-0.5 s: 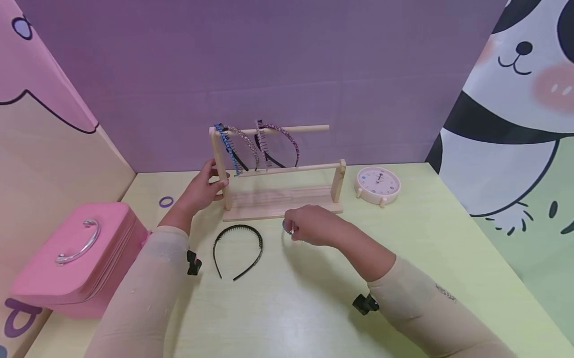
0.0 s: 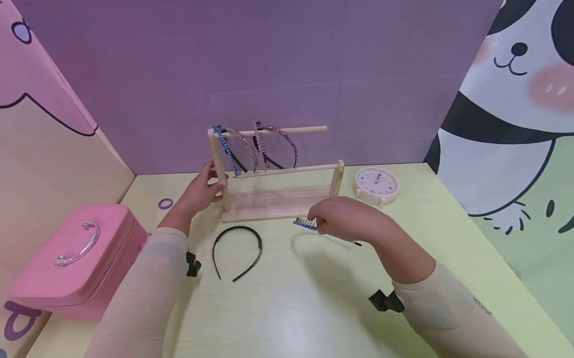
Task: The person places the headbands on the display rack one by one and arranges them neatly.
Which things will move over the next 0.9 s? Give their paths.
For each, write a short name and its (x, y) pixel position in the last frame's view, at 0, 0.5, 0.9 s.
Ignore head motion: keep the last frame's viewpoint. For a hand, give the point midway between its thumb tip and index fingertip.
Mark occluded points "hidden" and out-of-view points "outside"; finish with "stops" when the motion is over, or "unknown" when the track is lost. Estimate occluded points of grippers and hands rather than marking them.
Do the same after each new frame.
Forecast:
blue toothed headband: (309, 226) (326, 181) (344, 135)
right hand: (326, 226) (352, 196) (365, 156)

